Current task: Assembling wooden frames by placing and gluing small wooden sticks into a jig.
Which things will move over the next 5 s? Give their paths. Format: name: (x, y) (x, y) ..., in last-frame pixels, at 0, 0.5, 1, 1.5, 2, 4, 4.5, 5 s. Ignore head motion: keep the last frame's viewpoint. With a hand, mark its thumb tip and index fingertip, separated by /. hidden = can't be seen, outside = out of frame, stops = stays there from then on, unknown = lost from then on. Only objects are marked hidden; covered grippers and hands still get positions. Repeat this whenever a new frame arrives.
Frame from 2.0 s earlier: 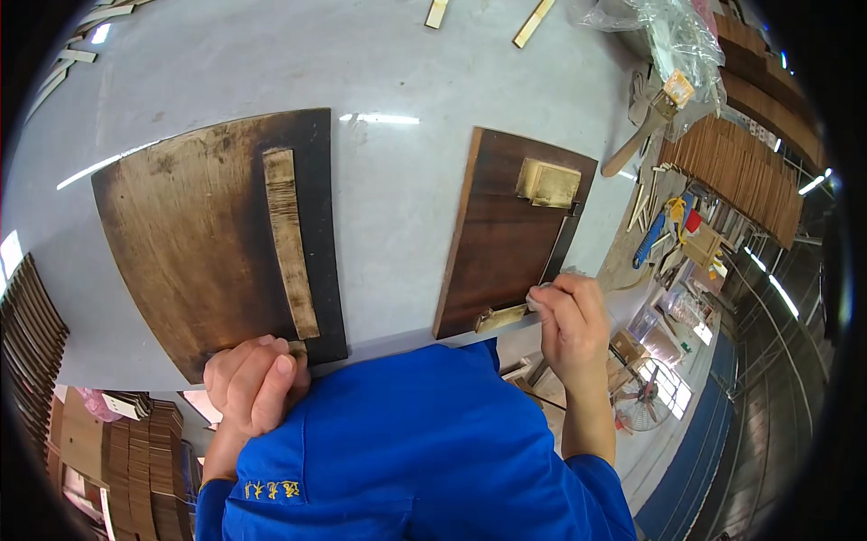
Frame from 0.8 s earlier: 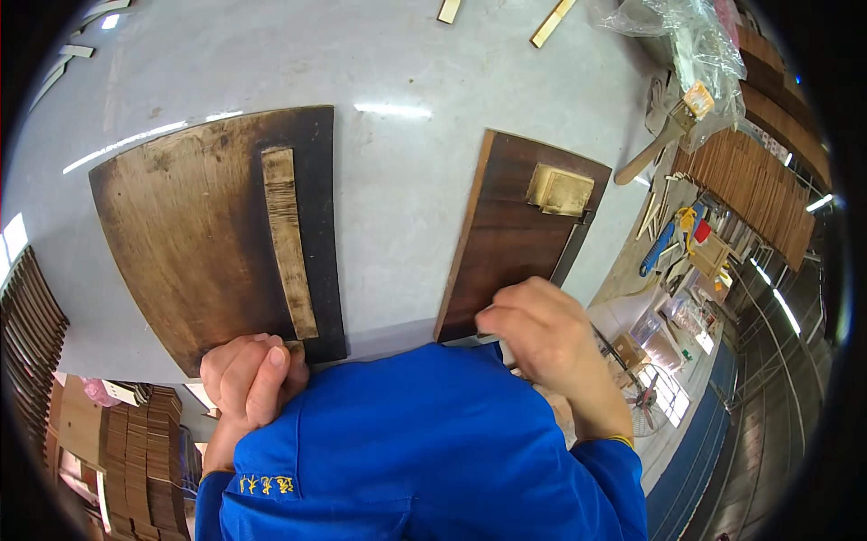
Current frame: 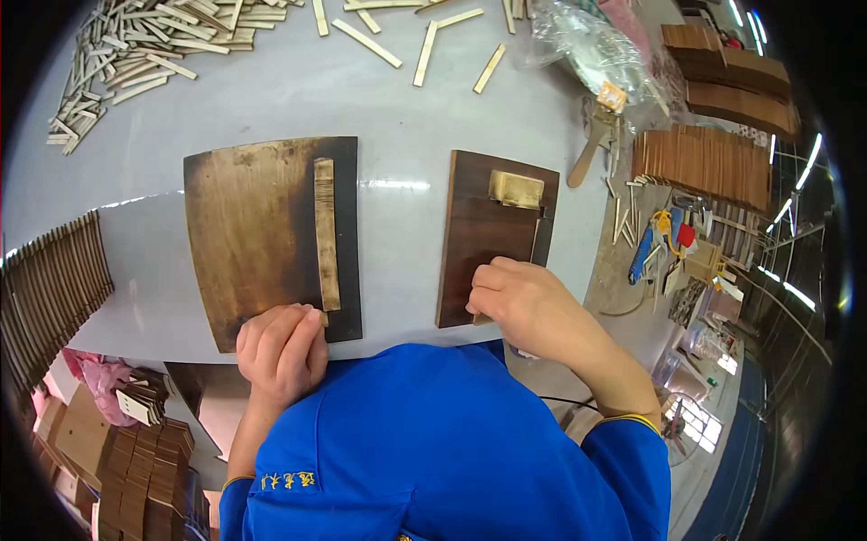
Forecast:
small grey wiping wad: (478, 315) hidden hidden hidden hidden hidden (360, 251) (302, 162)
left hand: (314, 319)/(318, 311) (310, 310)/(317, 299) (307, 309)/(314, 296) (303, 305)/(311, 295) (301, 298)/(311, 291) unknown
right hand: (494, 306)/(475, 305) (496, 283)/(489, 283) (475, 292)/(482, 291) (477, 267)/(480, 266) (474, 284)/(474, 283) (486, 206)/(478, 197) (381, 250)/(364, 248) (319, 169)/(307, 168)

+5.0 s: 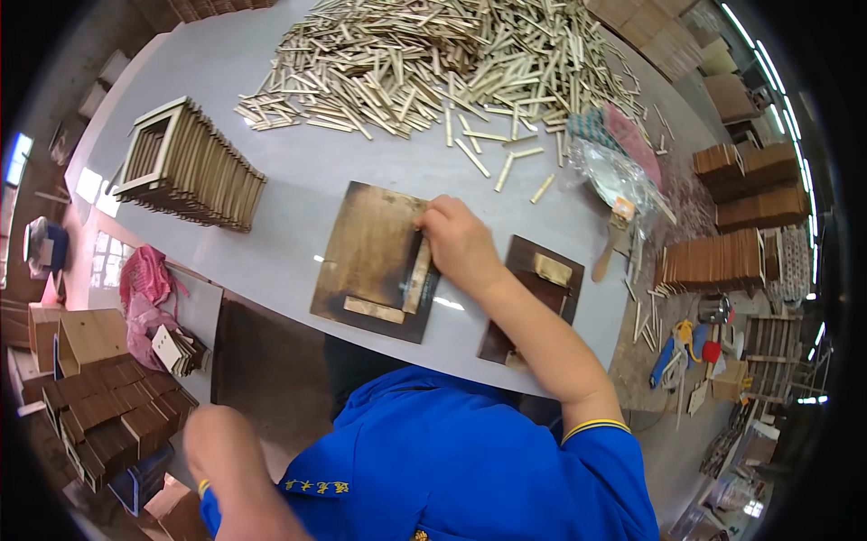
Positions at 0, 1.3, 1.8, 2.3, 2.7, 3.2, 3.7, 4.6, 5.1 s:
small grey wiping wad: (419, 222) (520, 247) (609, 303) hidden hidden hidden hidden hidden hidden
pale wooden stick: hidden hidden hidden hidden hidden hidden hidden (385, 259) (364, 242)
left hand: outside (357, 175)/(338, 142) (353, 116)/(323, 99) (390, 157)/(386, 134) (363, 165)/(372, 142) (361, 167)/(370, 146) (362, 164)/(370, 144) (352, 285)/(352, 266) (355, 268)/(352, 260)
right hand: (427, 230)/(421, 226) (534, 256)/(522, 246) (604, 307)/(609, 290) (441, 204)/(449, 164) (406, 171)/(415, 135) (445, 184)/(437, 162) (474, 165)/(475, 162) (444, 264)/(429, 231) (428, 254)/(421, 234)

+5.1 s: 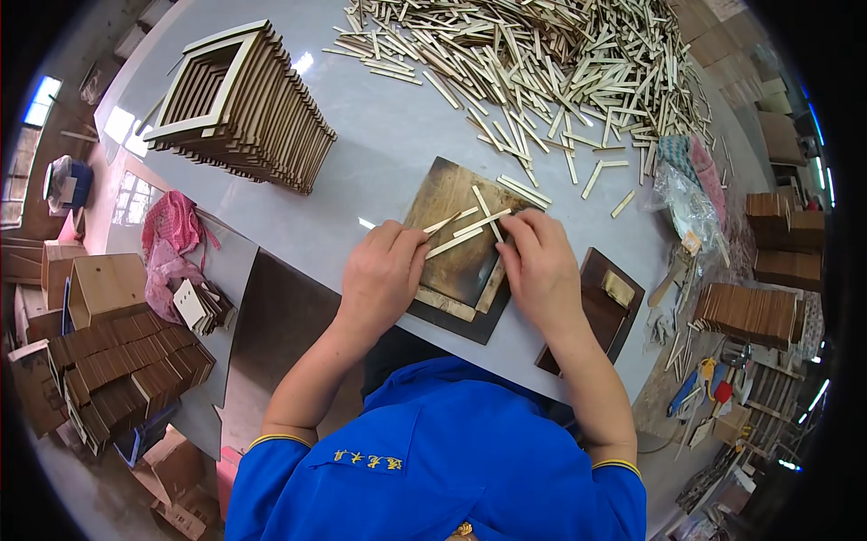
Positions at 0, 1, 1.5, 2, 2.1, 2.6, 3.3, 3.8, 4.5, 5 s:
pale wooden stick: (457, 218) (457, 218) (457, 218) (457, 218) (457, 218) (457, 218) (457, 218) (449, 219) (449, 224) (451, 257)
pale wooden stick: (482, 223) (482, 223) (482, 223) (482, 223) (482, 223) (482, 223) (462, 238) (488, 220) stops
pale wooden stick: (488, 214) (467, 269) (467, 269) (467, 269) (459, 269) (447, 273) stops
pale wooden stick: (454, 243) (481, 272) (484, 272) (476, 287) (480, 279) (472, 265) (455, 270) stops
pale wooden stick: (440, 226) (450, 281) stops
pale wooden stick: (522, 193) (522, 193) (522, 193) (522, 193) (522, 193) (522, 193) (522, 193) (522, 193) (489, 218) (466, 235)
pale wooden stick: (527, 188) (527, 188) (527, 188) (527, 188) (527, 188) (527, 188) (527, 188) (527, 188) (495, 212) (470, 231)
left hand: (421, 251)/(420, 242) (423, 274)/(429, 265) (430, 268)/(435, 257) (431, 266)/(439, 258) (420, 264)/(428, 256) (406, 264)/(412, 255) (430, 268)/(435, 261) (423, 230)/(423, 219) (411, 226)/(410, 222) (422, 252)/(422, 250)
right hand: (504, 250)/(502, 227) (502, 282)/(508, 276) (511, 284)/(509, 276) (508, 291)/(502, 283) (511, 288)/(506, 281) (507, 285)/(500, 278) (491, 247)/(488, 239) (519, 234)/(523, 224) (535, 217)/(533, 202) (496, 247)/(492, 231)

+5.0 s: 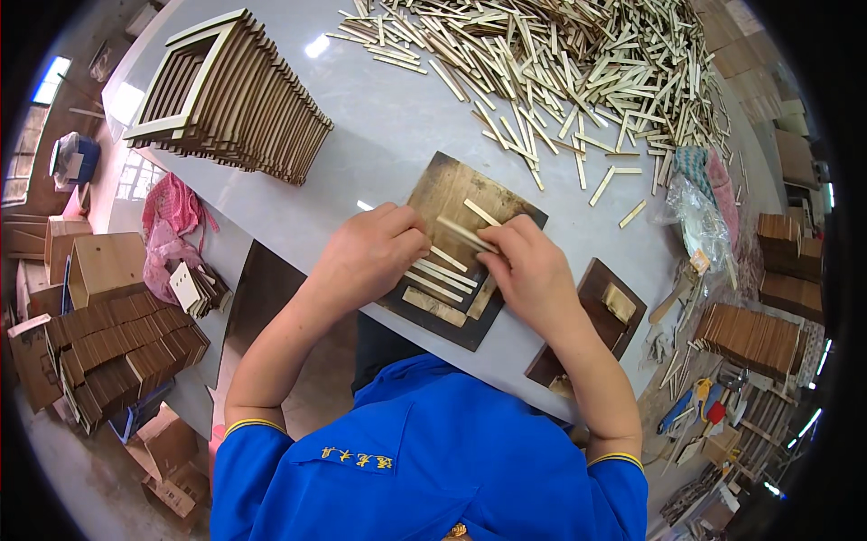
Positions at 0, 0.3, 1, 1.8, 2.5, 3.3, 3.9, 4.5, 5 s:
pale wooden stick: (447, 258) (445, 263) (446, 263) (446, 263) (446, 272) (447, 281) stops
pale wooden stick: (465, 235) (457, 250) (459, 257) (459, 257) (451, 266) (449, 276) stops
pale wooden stick: (469, 233) (459, 244) (465, 234) (454, 246) (453, 263) (452, 268) stops
left hand: (418, 250)/(418, 248) (418, 247)/(419, 242) (424, 240)/(425, 230) (424, 242)/(430, 229) (423, 252)/(427, 244) (450, 316)/(422, 243) (450, 316)/(423, 253) (475, 271)/(473, 213) (422, 256)/(429, 222)
right hand: (496, 250)/(493, 233) (495, 262)/(494, 242) (506, 255)/(501, 246) (496, 263)/(489, 251) (485, 276)/(474, 265) (494, 287)/(481, 274) (537, 209)/(536, 188) (545, 177)/(545, 165) (509, 236)/(504, 223)

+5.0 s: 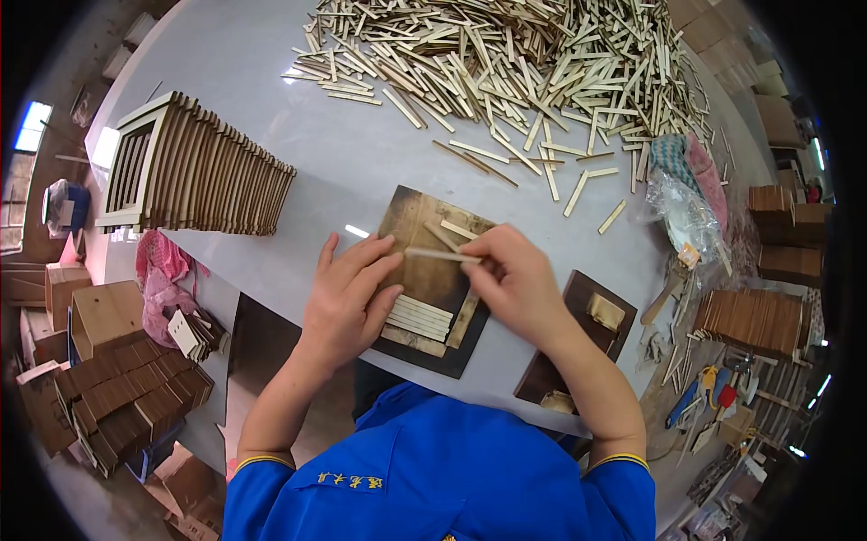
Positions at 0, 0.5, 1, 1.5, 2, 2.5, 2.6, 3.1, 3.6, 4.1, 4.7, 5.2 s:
pale wooden stick: (444, 256) (471, 232) stops
pale wooden stick: hidden (438, 259) (438, 259) (438, 259) (438, 259) (435, 263) (432, 269) (424, 274) (430, 276) stops
pale wooden stick: hidden (451, 269) (445, 262) (432, 276) (434, 287) (434, 297) stops
pale wooden stick: hidden hidden (433, 276) (431, 289) (432, 292) (430, 301) stops
left hand: (397, 291)/(399, 258) (402, 270)/(410, 248) (402, 270)/(407, 258) (395, 281)/(402, 271) (402, 281)/(410, 267) (406, 307)/(411, 281) (409, 317)/(407, 280) (433, 345)/(396, 274) (438, 354)/(398, 274) (431, 347)/(399, 280) (421, 337)/(398, 283) (424, 333)/(404, 285)
right hand: (481, 261)/(475, 249) (487, 268)/(489, 251) (476, 292)/(472, 282) (471, 295)/(462, 286) (469, 291)/(460, 279) (474, 280)/(469, 272) (471, 283)/(466, 275) (469, 301)/(464, 288) (484, 354)/(476, 338) outside (467, 329)/(456, 306) (463, 288)/(453, 276)

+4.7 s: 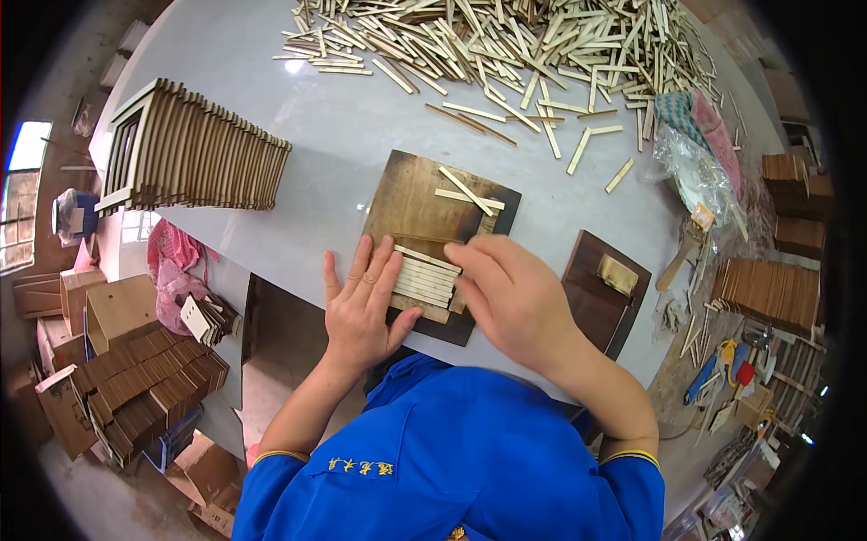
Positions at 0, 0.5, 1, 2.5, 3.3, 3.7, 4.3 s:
pale wooden stick: (428, 258) (428, 258) (428, 258) (431, 261) (477, 276) (640, 311) hidden
right hand: (465, 291)/(452, 267) (463, 252)/(452, 240) (464, 256)/(455, 250) (476, 276)/(475, 273) (503, 287)/(508, 275) (660, 321)/(656, 312) (642, 319)/(641, 303)

